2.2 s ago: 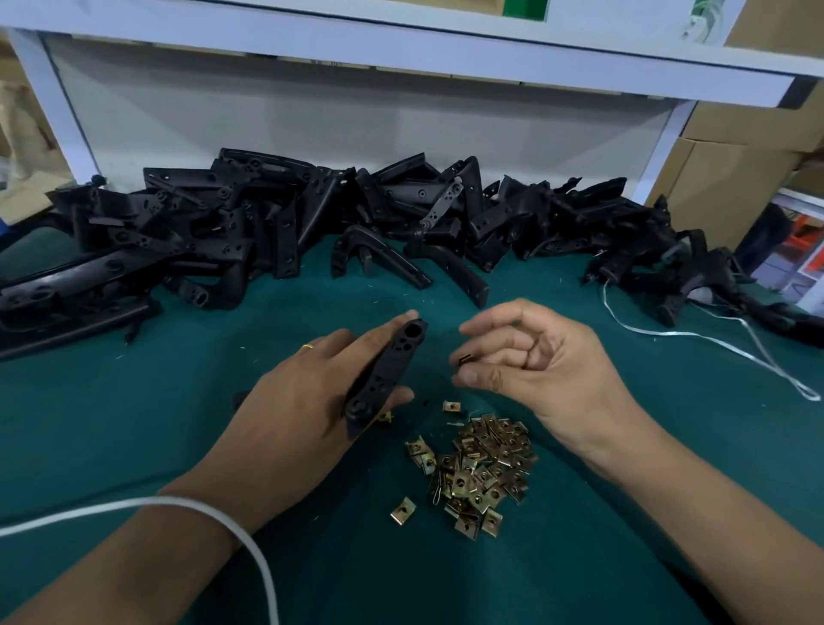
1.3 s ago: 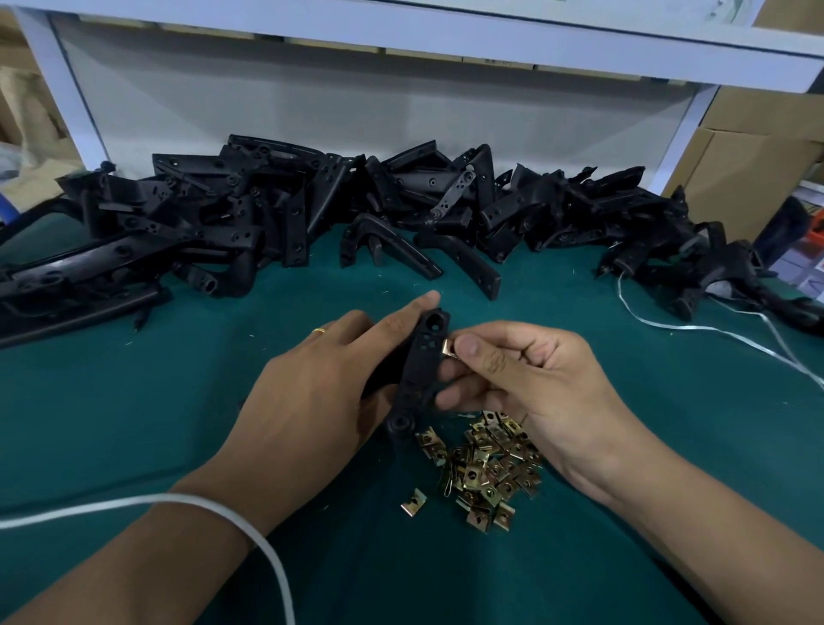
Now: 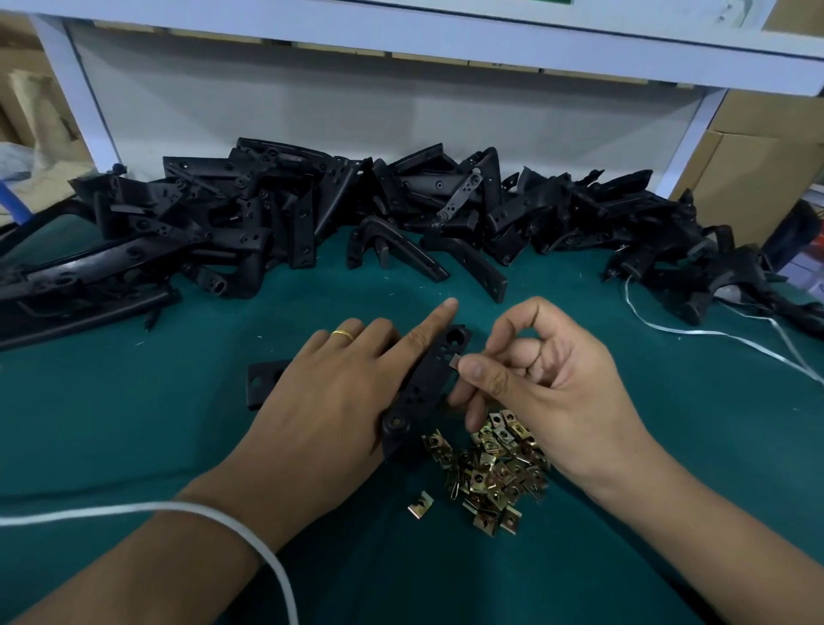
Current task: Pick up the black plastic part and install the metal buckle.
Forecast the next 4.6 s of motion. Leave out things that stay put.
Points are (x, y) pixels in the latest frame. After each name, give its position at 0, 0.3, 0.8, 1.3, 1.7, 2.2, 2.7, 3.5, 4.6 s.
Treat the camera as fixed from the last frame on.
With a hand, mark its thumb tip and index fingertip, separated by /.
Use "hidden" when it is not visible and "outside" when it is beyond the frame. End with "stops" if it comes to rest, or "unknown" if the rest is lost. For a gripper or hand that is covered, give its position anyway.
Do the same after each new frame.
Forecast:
black plastic handle part: (422, 384) (426, 394) (414, 383) (360, 337) (378, 349) (405, 354) (406, 344) (381, 330) (410, 343)
brass metal buckle clip: (457, 362) (453, 360) (442, 353) (372, 307) (392, 319) (418, 327) (418, 314) (390, 302) (419, 313)
brass metal buckle clip: hidden hidden hidden (392, 412) (436, 368) (473, 326) (427, 367) (385, 349) (415, 363)
left hand: (410, 408)/(447, 287) (418, 412)/(454, 291) (422, 393)/(449, 306) (367, 347)/(356, 318) (362, 365)/(373, 311) (383, 369)/(400, 292) (378, 361)/(397, 281) (360, 350)/(367, 273) (389, 352)/(394, 281)
right hand: (467, 360)/(491, 353) (465, 354)/(485, 337) (466, 348)/(462, 334) (413, 425)/(395, 420) (439, 387)/(441, 369) (486, 336)/(482, 328) (441, 368)/(422, 361) (446, 405)/(438, 391) (459, 379)/(443, 351)

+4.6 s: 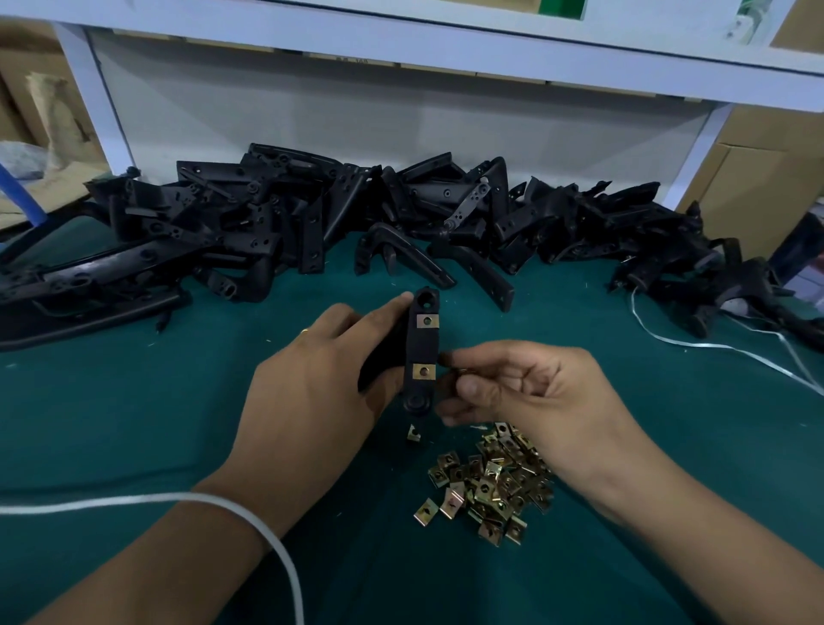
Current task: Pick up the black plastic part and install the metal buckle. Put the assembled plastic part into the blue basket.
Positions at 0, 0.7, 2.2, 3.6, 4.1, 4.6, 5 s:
black plastic handle part: (483, 271) (483, 271) (483, 271) (475, 266) (403, 323) (438, 403) (439, 424)
right hand: (467, 387)/(451, 359) (462, 380)/(460, 379) unknown

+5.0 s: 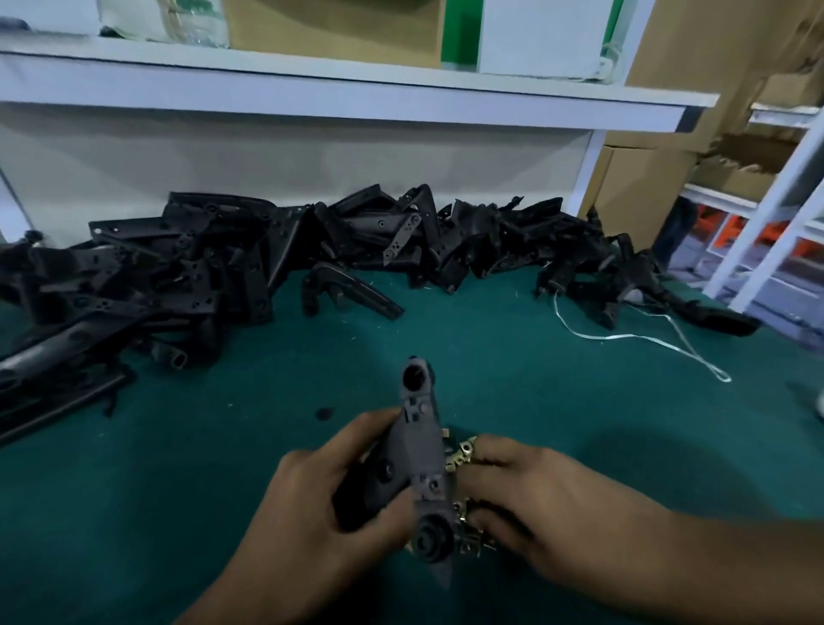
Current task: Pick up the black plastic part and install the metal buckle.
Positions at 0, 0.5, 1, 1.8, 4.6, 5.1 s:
black plastic handle part: (415, 464) (423, 450) (425, 450) (408, 460) hidden (535, 490)
brass metal buckle clip: hidden (487, 497) (506, 528) (501, 508) (580, 462) (554, 446)
left hand: (430, 496)/(424, 417) (439, 492)/(422, 384) (502, 552)/(487, 502) (525, 535)/(486, 500) unknown
right hand: (461, 514)/(446, 506) (491, 518)/(498, 496) (522, 526)/(526, 525) (505, 531)/(516, 509) (593, 460)/(569, 487) (569, 437)/(580, 503)

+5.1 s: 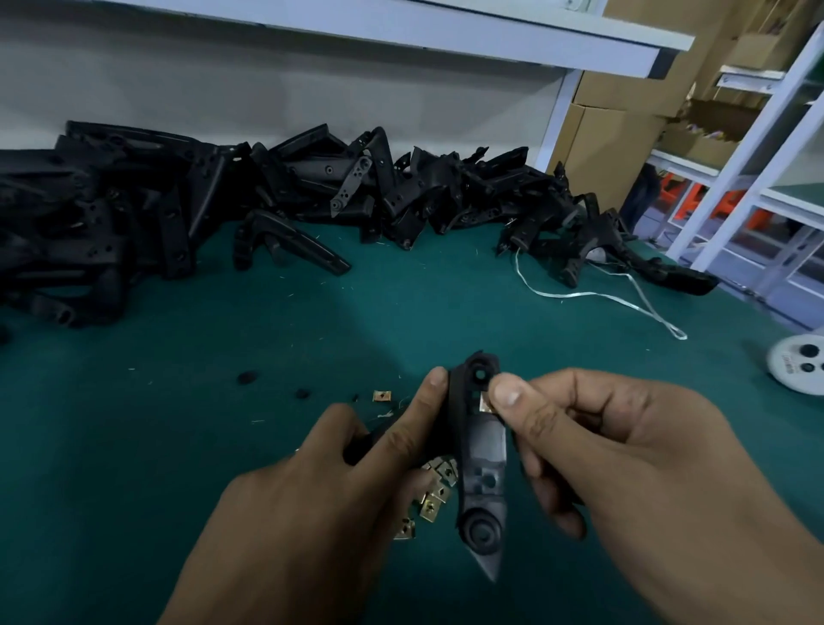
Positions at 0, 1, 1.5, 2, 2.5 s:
black plastic handle part: (479, 454) (385, 371) (400, 399) (422, 416) (417, 414)
brass metal buckle clip: (487, 402) (391, 330) (408, 351) (428, 370) (425, 366)
brass metal buckle clip: hidden hidden (446, 437) (494, 468) (475, 458)
left hand: (414, 444)/(405, 367) (354, 412)/(349, 311) (365, 440)/(366, 325) (382, 445)/(388, 346) (383, 452)/(389, 349)
right hand: (502, 390)/(515, 469) (362, 519)/(377, 511) (424, 437)/(452, 455) (509, 543)/(492, 480) (485, 466)/(484, 463)

